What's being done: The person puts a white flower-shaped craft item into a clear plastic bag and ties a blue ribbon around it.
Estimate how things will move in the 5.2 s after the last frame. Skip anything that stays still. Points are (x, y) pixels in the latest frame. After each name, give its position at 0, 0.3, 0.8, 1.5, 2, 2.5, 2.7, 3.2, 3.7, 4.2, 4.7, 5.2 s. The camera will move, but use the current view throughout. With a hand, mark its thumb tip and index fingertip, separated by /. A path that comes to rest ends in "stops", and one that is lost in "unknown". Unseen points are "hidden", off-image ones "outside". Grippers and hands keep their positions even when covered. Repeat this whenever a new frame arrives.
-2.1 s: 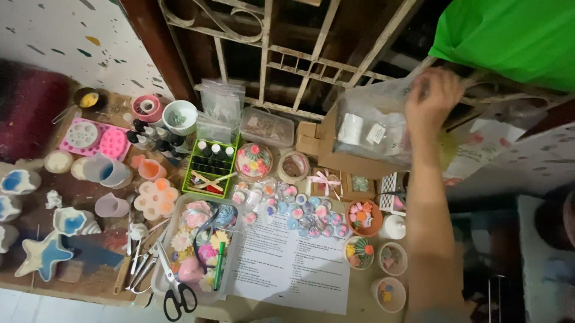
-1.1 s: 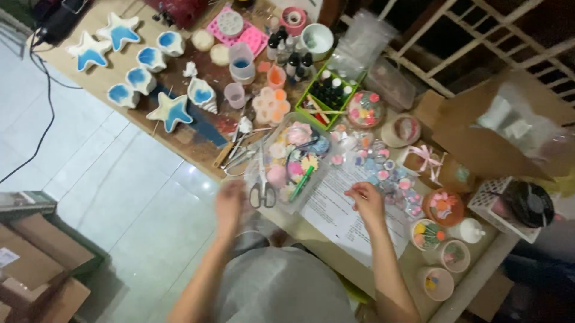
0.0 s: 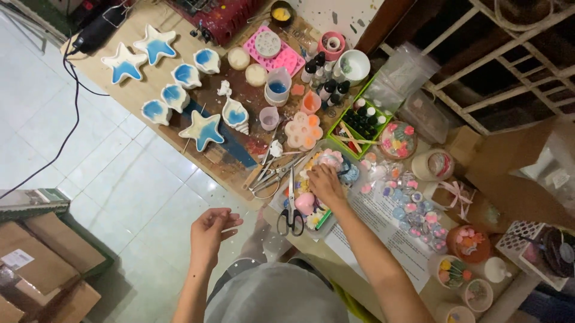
clear speckled wrapping bag: (243, 247) (267, 215) (383, 256) (424, 313) (417, 305) (409, 296) (408, 294) (408, 284) (418, 275) (417, 271) (428, 262) (416, 272)
white flower-shaped craft item: (314, 167) (324, 171) (416, 258) (445, 303) (450, 321) (448, 284) (444, 278) (435, 266) (426, 255) (419, 242) (431, 251) (427, 258)
left hand: (223, 214)/(229, 211) (240, 200)/(245, 193) (374, 219)/(385, 216) (428, 286)/(438, 272) (421, 261)/(430, 264) (422, 252)/(428, 261) (421, 247)/(430, 254) (417, 240)/(423, 248) (416, 250)/(419, 241) (413, 247)/(413, 235) (419, 253)/(417, 237) (428, 255)/(429, 247)
right hand: (310, 182)/(308, 172) (330, 176)/(334, 168) (426, 267)/(432, 277) (448, 316)/outside outside (455, 299)/(474, 277) (453, 291)/(470, 272) (449, 281)/(469, 264) (467, 279)/(487, 264) (448, 280)/(461, 276) (422, 275)/(439, 275) (439, 269)/(441, 256)

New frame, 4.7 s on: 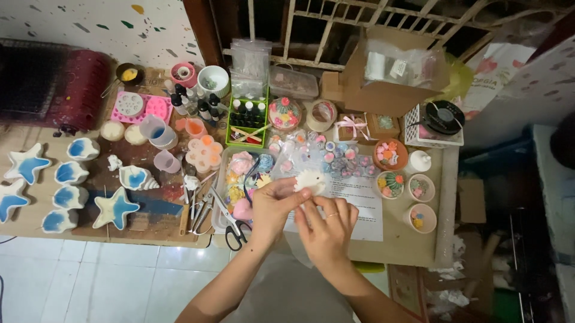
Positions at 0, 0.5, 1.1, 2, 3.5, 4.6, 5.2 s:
clear speckled wrapping bag: (307, 193) (310, 206) (326, 177) (346, 170) (326, 171) (302, 157) (325, 217)
white flower-shaped craft item: (311, 183) (318, 190) (325, 181) (346, 162) (329, 161) (286, 148) (337, 189)
left hand: (303, 191)/(300, 180) (307, 188)/(309, 181) (315, 194)/(316, 183) (318, 161)/(323, 149) (325, 162)/(323, 157) (282, 149)/(278, 152) (338, 184)/(336, 178)
right hand: (301, 205)/(305, 197) (322, 192)/(322, 182) (326, 184)/(326, 185) (356, 164)/(355, 152) (335, 187)/(316, 192) (346, 227)/(364, 183) (348, 212)/(324, 206)

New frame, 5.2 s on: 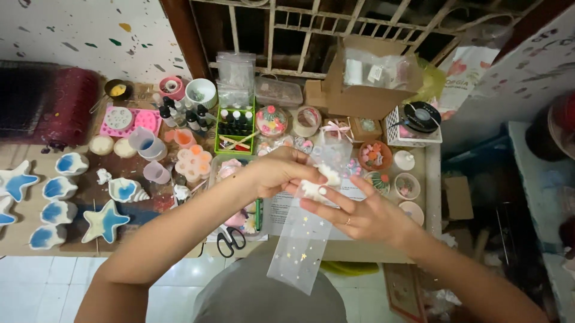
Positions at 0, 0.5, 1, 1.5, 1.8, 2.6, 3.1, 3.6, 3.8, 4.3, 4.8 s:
clear speckled wrapping bag: (310, 211) (319, 186) (324, 182) (326, 189) (319, 183) (301, 179) (276, 187) (204, 186) (183, 206) (181, 216) (230, 200)
white flower-shaped craft item: (320, 183) (313, 183) (315, 191) (319, 204) (314, 194) (295, 196) (277, 204) (212, 198) (191, 217) (188, 227) (232, 213)
dark blue ribbon: (238, 179) (238, 179) (238, 179) (238, 179) (238, 179) (238, 179) (238, 179) (238, 179) (238, 179) (225, 181) (226, 142)
left hand: (320, 178)/(319, 173) (315, 182)/(314, 177) (311, 200)/(308, 192) (309, 211)/(317, 188) (313, 197)/(307, 182) (290, 195)/(286, 177) (280, 202)/(279, 192) (209, 193)/(205, 181) (188, 211)/(185, 201) (183, 220)/(189, 215) (227, 206)/(231, 195)
right hand: (331, 205)/(307, 200) (314, 220)/(315, 211) (324, 185)/(357, 145) (327, 186)/(363, 152) (325, 185)/(360, 163) (315, 174)/(310, 170) (292, 188)/(298, 175) (284, 177)/(282, 175) (265, 182)/(265, 181) (250, 173)/(246, 170) (250, 177)/(250, 175)

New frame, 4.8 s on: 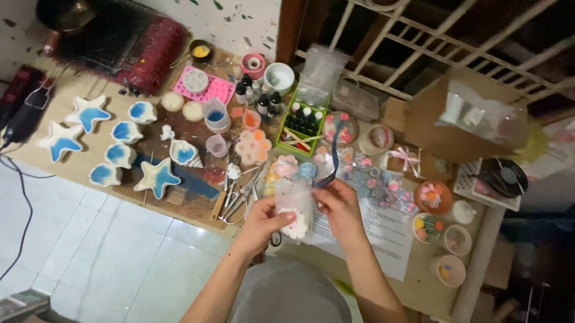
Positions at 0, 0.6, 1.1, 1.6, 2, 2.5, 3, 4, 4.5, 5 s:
clear speckled wrapping bag: (293, 208) (334, 224) (353, 201) (359, 213) (360, 226) (364, 232) (363, 238) (364, 245) (373, 250) (387, 260)
white flower-shaped craft item: (293, 223) (322, 239) (338, 217) (344, 225) (347, 237) (348, 240) (351, 244) (358, 249) (366, 252) (383, 261)
dark blue ribbon: (333, 166) hidden hidden hidden (410, 278) (418, 290) (412, 277) (417, 273) (445, 281) (462, 281)
left hand: (291, 215)/(296, 204) (329, 230)/(338, 224) (349, 212)/(356, 202) (362, 219)/(364, 216) (366, 229)/(364, 222) (371, 233)/(366, 226) (373, 237)/(366, 231) (371, 235)/(371, 235) (382, 239)/(381, 238) (408, 240)/(401, 244)
right hand: (318, 191)/(318, 189) (356, 214)/(351, 205) (383, 216)/(374, 207) (372, 224)/(367, 219) (376, 234)/(373, 234) (372, 239)/(371, 235) (374, 240)/(371, 234) (380, 241)/(378, 235) (392, 251)/(391, 247) (409, 257)/(405, 256)

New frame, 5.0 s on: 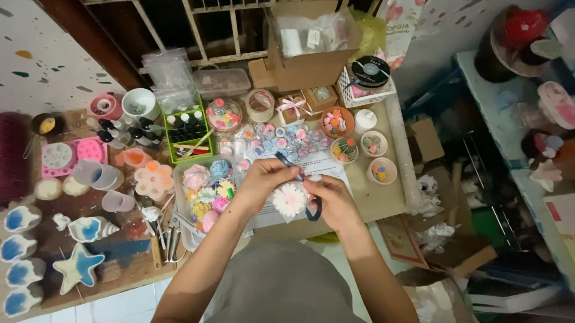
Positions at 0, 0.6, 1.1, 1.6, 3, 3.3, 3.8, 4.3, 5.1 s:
clear speckled wrapping bag: (293, 197) (296, 197) (297, 203) (296, 201) (290, 170) (286, 175) (294, 189) (289, 159) (297, 171)
white flower-shaped craft item: (290, 200) (293, 200) (294, 207) (293, 205) (287, 182) (284, 184) (294, 191) hidden hidden
dark blue ribbon: (302, 177) (297, 176) (295, 183) (286, 182) (283, 172) (282, 178) (287, 181) (275, 180) (291, 179)
left hand: (294, 171)/(294, 177) (273, 154)/(275, 156) (304, 191)/(304, 185) (300, 191)/(297, 186) (285, 160)/(276, 160) (289, 165)/(278, 164) (295, 169)/(288, 172) (285, 156)/(282, 153) (294, 167)/(290, 159)
right hand: (309, 183)/(308, 184) (313, 185)/(310, 185) (311, 185)/(311, 181) (312, 188)/(318, 183) (308, 161)/(307, 154) (300, 157)/(294, 147) (255, 164)/(255, 154) (284, 215)/(277, 205) (307, 180)/(303, 177)

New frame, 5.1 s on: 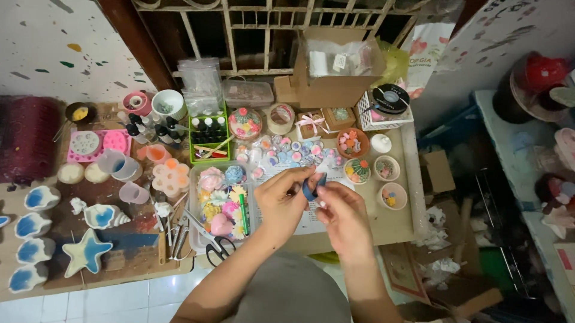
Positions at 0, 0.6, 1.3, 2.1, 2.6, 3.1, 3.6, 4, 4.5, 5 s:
clear speckled wrapping bag: (318, 181) (317, 177) (323, 178) (351, 183) (344, 186) (341, 193) (335, 208) (330, 220) (316, 205) (304, 207)
white flower-shaped craft item: hidden hidden hidden (351, 194) (343, 196) (339, 203) (333, 218) (328, 228) (315, 210) (304, 212)
dark blue ribbon: (310, 189) (311, 187) (330, 182) (353, 184) (357, 182) (352, 180) (346, 194) (340, 204) (330, 188) (311, 191)
left hand: (315, 177)/(312, 169) (312, 175)/(307, 159) (321, 176)/(317, 155) (339, 207)/(325, 177) (341, 188)/(332, 166) (332, 165)/(330, 171) (332, 176)/(333, 185) (328, 191)/(330, 198) (314, 174)/(315, 176) (288, 146)/(289, 146)
right hand: (324, 192)/(321, 188) (326, 195)/(327, 184) (346, 179)/(350, 175) (383, 173)/(391, 165) (390, 176)/(397, 169) (393, 179)/(396, 170) (398, 194)/(393, 184) (401, 207)/(394, 197) (323, 193)/(322, 186) (303, 195)/(305, 194)

